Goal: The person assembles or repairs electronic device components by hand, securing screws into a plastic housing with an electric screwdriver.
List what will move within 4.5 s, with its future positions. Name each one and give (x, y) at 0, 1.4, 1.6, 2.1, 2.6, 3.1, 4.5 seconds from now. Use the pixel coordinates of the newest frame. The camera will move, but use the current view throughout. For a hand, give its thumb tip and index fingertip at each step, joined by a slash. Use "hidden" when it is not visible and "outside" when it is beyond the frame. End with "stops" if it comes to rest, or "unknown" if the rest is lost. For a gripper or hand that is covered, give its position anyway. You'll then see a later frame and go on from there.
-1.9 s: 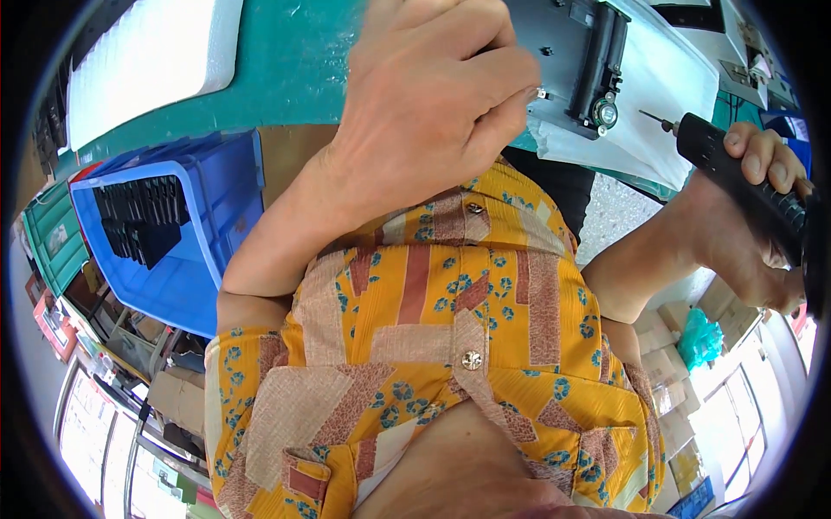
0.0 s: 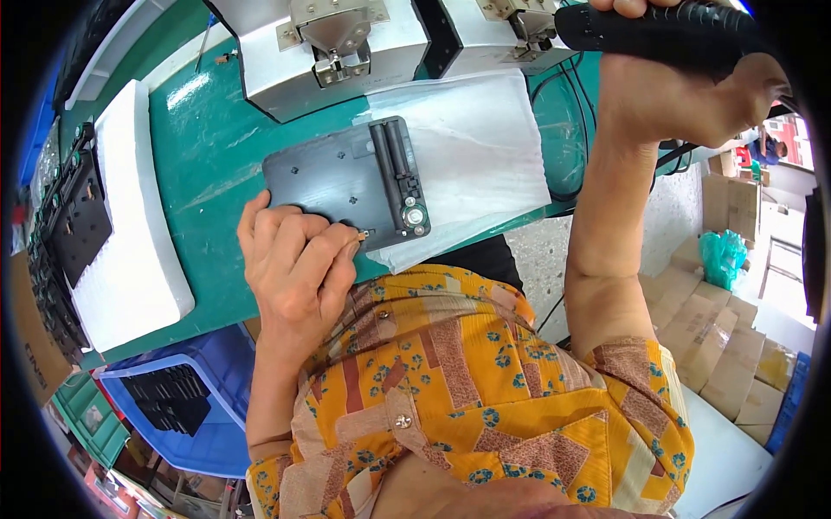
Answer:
black electric screwdriver: (669, 35) (496, 197) (486, 196) (483, 178) (429, 228) (444, 233) (671, 46)
black plastic housing plate: (348, 186) (363, 205) (365, 203) (367, 196) (368, 194) (358, 193) (347, 188)

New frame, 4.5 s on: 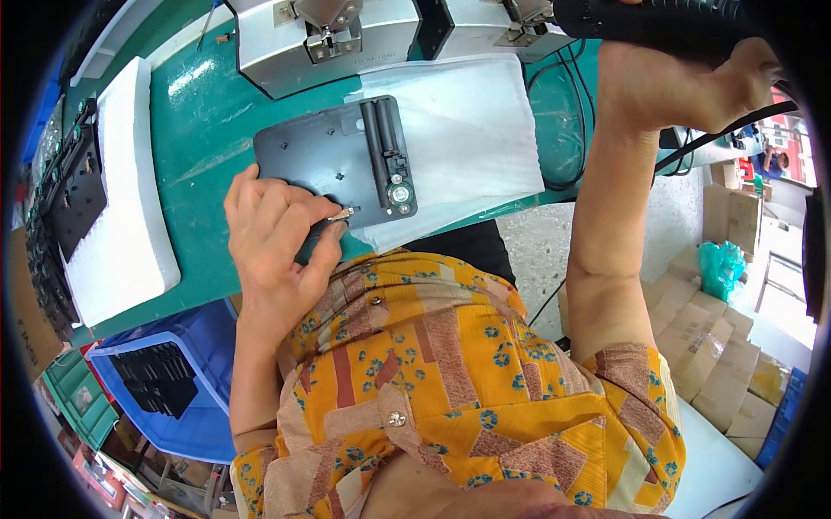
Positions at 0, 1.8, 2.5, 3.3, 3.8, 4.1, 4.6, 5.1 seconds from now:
black electric screwdriver: (662, 22) (577, 5) (687, 40) (631, 95) (342, 227) (386, 177) (430, 146) (416, 186)
black plastic housing plate: (335, 166) (335, 166) (332, 166) (339, 169) (327, 190) (323, 187) (325, 184) (318, 186)
left hand: (330, 223)/(327, 214) (329, 222)/(327, 214) (332, 220)/(328, 215) (338, 223)/(333, 205) (327, 235)/(300, 197) (331, 231)/(304, 198) (338, 230)/(310, 198) (333, 238)/(307, 207)

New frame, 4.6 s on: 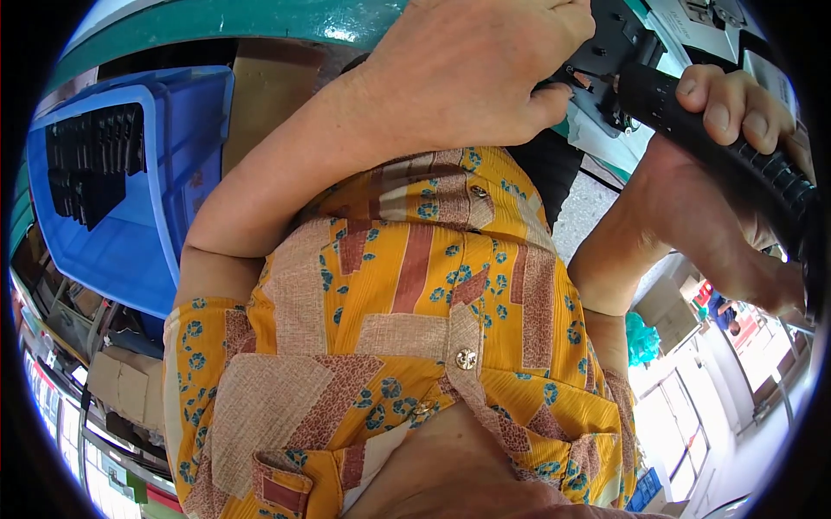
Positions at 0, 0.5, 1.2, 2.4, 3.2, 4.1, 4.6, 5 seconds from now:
black electric screwdriver: (727, 143) (716, 156) (725, 203) (721, 160) (727, 166) (730, 164) (743, 180) (751, 190)
black plastic housing plate: (608, 49) (608, 46) (613, 57) (612, 62) (617, 65) (622, 66) (624, 60) (611, 45)
left hand: (553, 86)/(578, 41) (544, 88)/(567, 43) (534, 75)/(561, 44) (569, 63)/(571, 61) (576, 67)/(572, 61) (570, 65)/(568, 60) (563, 75)/(571, 71) (554, 72)/(562, 55)
right hand: (735, 372)/(792, 217) (745, 399)/(798, 192) (716, 438)/(795, 210) (762, 341)/(784, 180) (776, 335)/(785, 181) (782, 332)/(783, 170) (768, 387)/(785, 158) (734, 382)/(792, 175)

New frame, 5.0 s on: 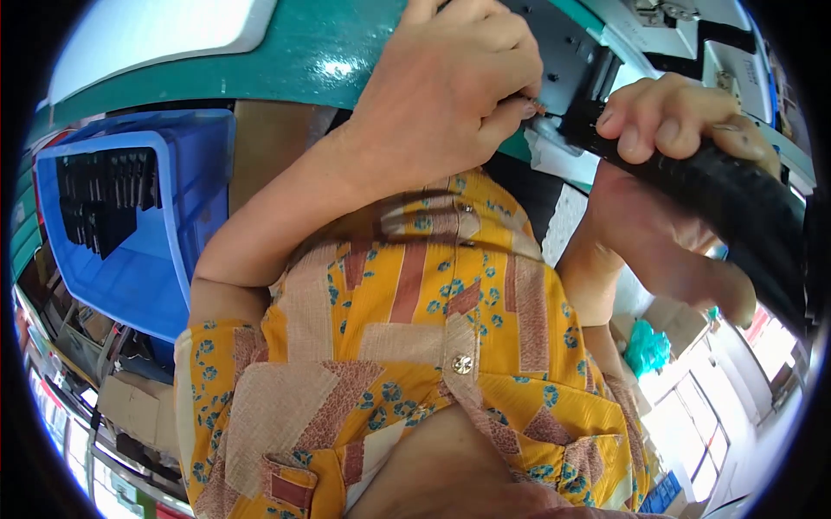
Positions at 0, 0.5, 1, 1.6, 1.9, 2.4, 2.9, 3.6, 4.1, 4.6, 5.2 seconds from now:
black electric screwdriver: (701, 175) (701, 173) (689, 158) (696, 140) (693, 144) (688, 137) (690, 152) (694, 145) (696, 147) (693, 141) (695, 140)
black plastic housing plate: (561, 65) (517, 61) (501, 18) (408, 34) (204, 128) (115, 249) (123, 206) (126, 189) (128, 198) (131, 195) (120, 189)
left hand: (513, 99)/(516, 83) (469, 45)/outside (552, 126)/(565, 51) (497, 76)/outside (54, 127)/(134, 42) (95, 266)/(91, 259) (124, 216)/(119, 214) (122, 207)/(124, 218) (133, 217)/(131, 230) (131, 203)/(122, 207) (107, 207)/(116, 204)
right hand: (717, 365)/(737, 148) (732, 251)/(722, 147) (733, 200)/(699, 120) (753, 180)/(718, 115) (747, 186)/(712, 115) (746, 182)/(707, 110) (757, 204)/(725, 138) (749, 184)/(714, 119) (751, 188)/(718, 118) (754, 185)/(719, 115) (751, 174)/(720, 116)

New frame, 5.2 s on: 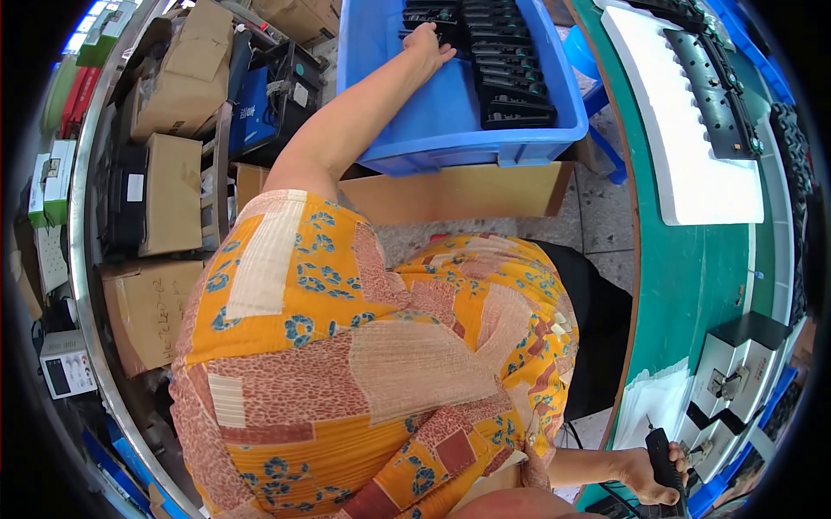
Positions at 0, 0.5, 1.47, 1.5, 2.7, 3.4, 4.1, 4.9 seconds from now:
black electric screwdriver: (665, 467) (666, 467) (658, 485) (659, 482) (653, 487) (650, 489) (658, 481) (655, 474)
black plastic housing plate: (730, 126) (730, 126) (730, 126) (730, 126) (728, 140) (719, 146) (649, 397) (659, 398)
left hand: (431, 24)/(426, 32) (428, 19)/(412, 30) outside (572, 1)/outside (745, 157)/(744, 90) (757, 179)/(753, 115) (631, 403)/(674, 409) (644, 398)/(659, 405)
right hand: (677, 496)/(684, 467) (678, 495)/(683, 465) (662, 501)/(676, 471) (661, 501)/(676, 471) (645, 511)/(670, 473) (638, 516)/(669, 478) outside/(677, 480) outside/(669, 490)

